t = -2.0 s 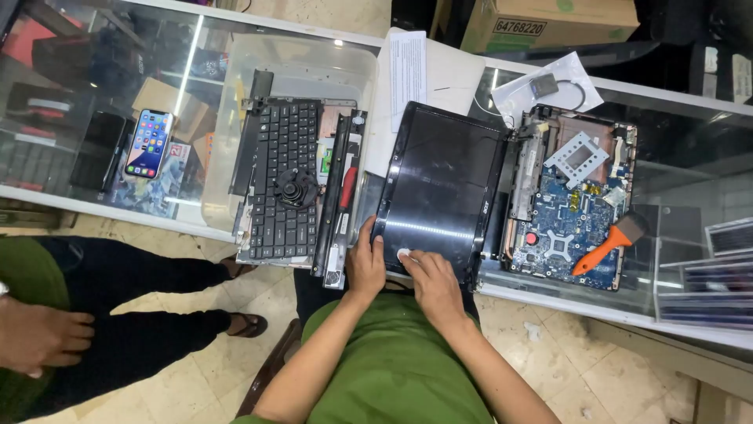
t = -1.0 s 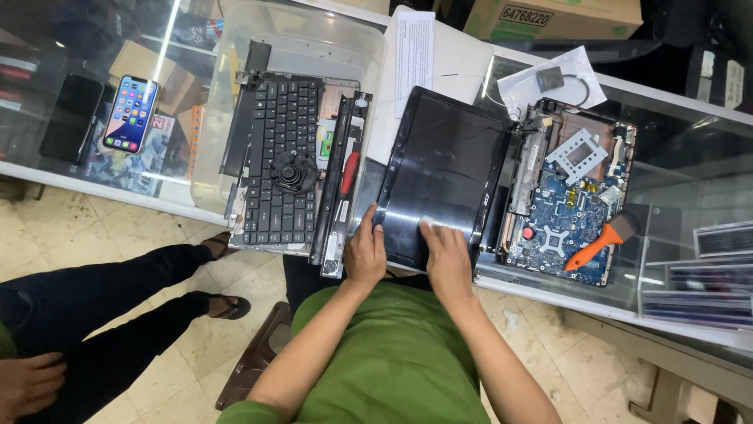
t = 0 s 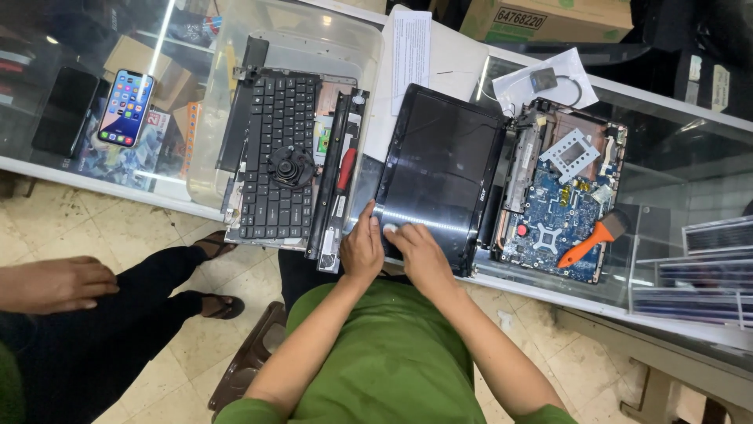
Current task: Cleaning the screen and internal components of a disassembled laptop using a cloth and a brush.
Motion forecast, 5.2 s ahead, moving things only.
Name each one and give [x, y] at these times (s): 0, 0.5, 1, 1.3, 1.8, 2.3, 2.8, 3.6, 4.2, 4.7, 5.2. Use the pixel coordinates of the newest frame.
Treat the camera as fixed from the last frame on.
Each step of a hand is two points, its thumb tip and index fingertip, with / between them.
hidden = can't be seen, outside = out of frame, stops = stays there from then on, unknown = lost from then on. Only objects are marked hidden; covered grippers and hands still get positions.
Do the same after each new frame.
small white cleaning cloth: [389, 230] [456, 246] [452, 244] [440, 242] [424, 247] [394, 204] [389, 219] [412, 125] [429, 101] [493, 126] [480, 177]
right hand: [401, 244]/[384, 236] [473, 233]/[458, 236] [453, 246]/[456, 240] [450, 241]/[439, 232] [421, 257]/[419, 248] [393, 217]/[389, 207] [387, 239]/[386, 220] [412, 147]/[410, 128] [439, 126]/[428, 103] [501, 149]/[490, 125] [483, 196]/[481, 178]

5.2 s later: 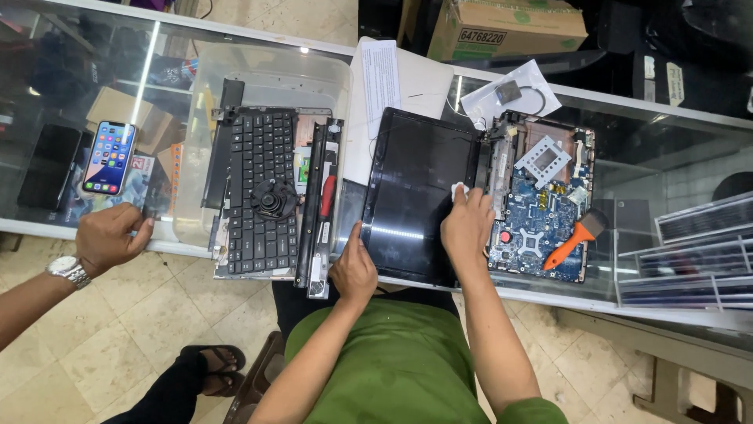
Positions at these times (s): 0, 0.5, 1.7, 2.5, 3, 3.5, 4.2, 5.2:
small white cleaning cloth: [459, 191] [460, 172] [410, 227] [425, 171] [396, 235] [423, 215] [425, 254] [419, 264]
left hand: [358, 244]/[360, 224] [359, 246]/[361, 225] [360, 246]/[361, 227] [359, 247]/[360, 228] [360, 248]/[361, 229] [360, 244]/[360, 224] [360, 245]/[360, 225] [363, 260]/[358, 242]
right hand: [463, 209]/[460, 191] [463, 185]/[463, 171] [418, 247]/[407, 228] [434, 187]/[425, 169] [400, 252]/[394, 236] [421, 233]/[417, 222] [425, 273]/[421, 256] [426, 265]/[419, 255]

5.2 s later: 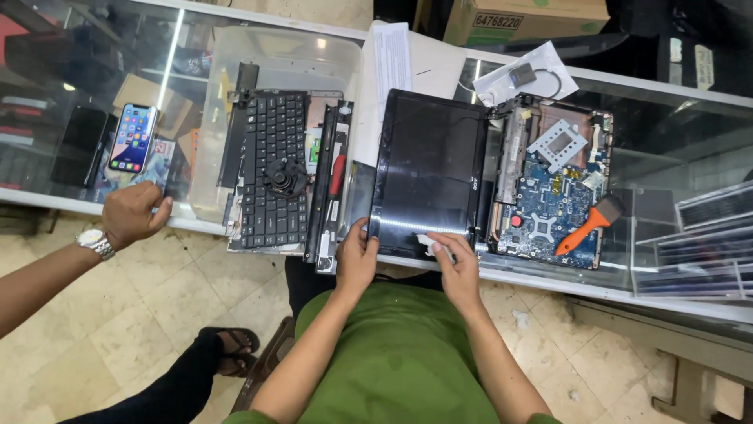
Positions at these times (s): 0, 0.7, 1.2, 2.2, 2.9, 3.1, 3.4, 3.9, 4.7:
small white cleaning cloth: [427, 243] [385, 186] [385, 219] [391, 168] [432, 247] [439, 247] [425, 245] [435, 252] [394, 246]
left hand: [373, 239]/[368, 222] [382, 251]/[367, 215] [384, 253]/[369, 217] [383, 251]/[369, 216] [374, 248]/[369, 216] [363, 242]/[370, 217] [373, 239]/[373, 220] stops
right hand: [434, 244]/[428, 233] [387, 196]/[385, 194] [385, 230]/[384, 229] [390, 171]/[389, 171] [446, 236]/[432, 243] [454, 234]/[440, 243] [417, 243]/[417, 236] [435, 256]/[435, 253] [392, 249]/[395, 247]

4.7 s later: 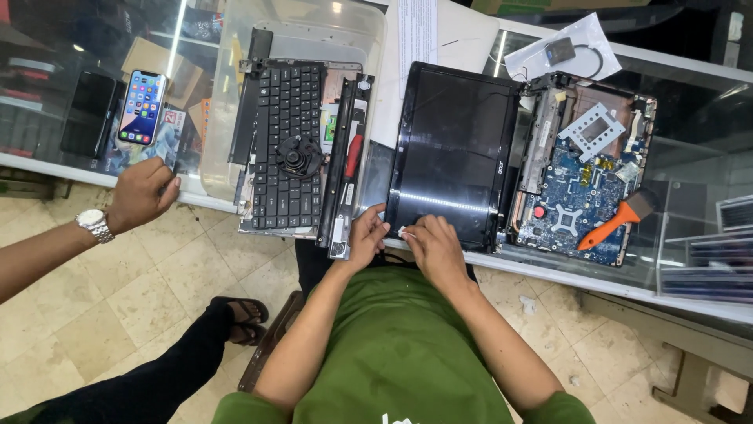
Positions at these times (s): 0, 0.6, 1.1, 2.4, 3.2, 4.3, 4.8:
small white cleaning cloth: [406, 233] [405, 232] [504, 243] [450, 240] [407, 235] [395, 205] [409, 158]
right hand: [404, 236]/[407, 234] [404, 237]/[407, 235] [522, 229]/[502, 232] [447, 246]/[443, 241] [412, 242]/[406, 240] [399, 205]/[397, 209] [409, 158]/[407, 158]

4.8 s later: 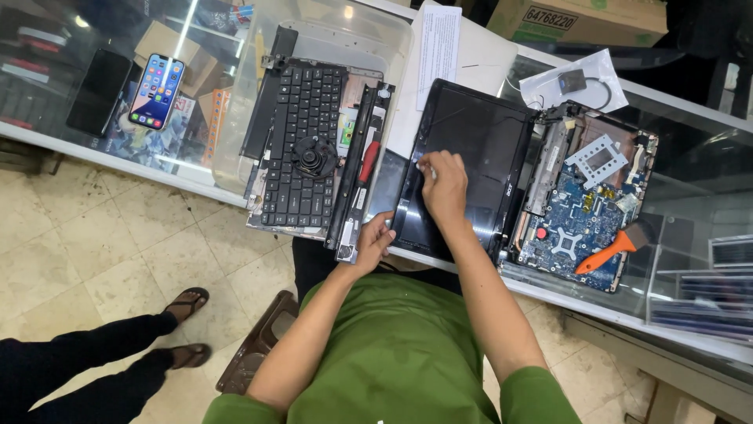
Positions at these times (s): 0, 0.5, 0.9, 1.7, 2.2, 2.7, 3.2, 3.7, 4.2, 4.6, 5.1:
small white cleaning cloth: [424, 167] [429, 212] [455, 193] [450, 224] [497, 252] [488, 255] [456, 247] [451, 252] [459, 258] stops
left hand: [392, 231]/[395, 214] [394, 230]/[397, 213] [392, 230]/[396, 213] [391, 230]/[395, 213] [391, 232]/[391, 213] [415, 249]/[417, 239] [439, 240]/[441, 234] [440, 244]/[437, 245] [435, 252]/[446, 235] [441, 251]/[444, 246] [442, 261]/[453, 246]
right hand: [423, 167]/[422, 168] [432, 213]/[426, 213] [456, 192]/[451, 192] [453, 227]/[447, 227] [511, 246]/[498, 243] [512, 244]/[490, 243] [463, 260]/[464, 237] [452, 263]/[459, 249] [472, 251]/[468, 256] [469, 252]/[470, 247] [473, 254]/[477, 241]

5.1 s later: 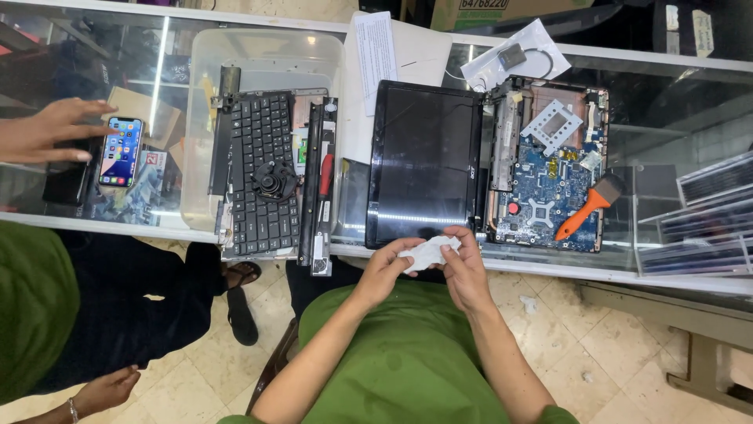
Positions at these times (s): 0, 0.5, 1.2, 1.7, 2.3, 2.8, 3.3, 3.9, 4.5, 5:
small white cleaning cloth: [428, 253] [419, 249] [419, 256] [422, 256] [441, 199] [433, 194] [429, 183] [424, 117] [406, 220] [428, 196]
left hand: [414, 258]/[423, 241] [412, 251]/[408, 237] [415, 256]/[411, 248] [413, 252]/[410, 256] [374, 226]/[368, 207] [375, 222]/[368, 201] stops
right hand: [444, 245]/[447, 231] [444, 241]/[452, 226] [434, 251]/[424, 244] [423, 253]/[421, 248] [434, 210]/[437, 198] [406, 222]/[426, 195] [404, 213]/[421, 183] [401, 136]/[416, 116] [397, 247]/[398, 220] [404, 227]/[419, 197]

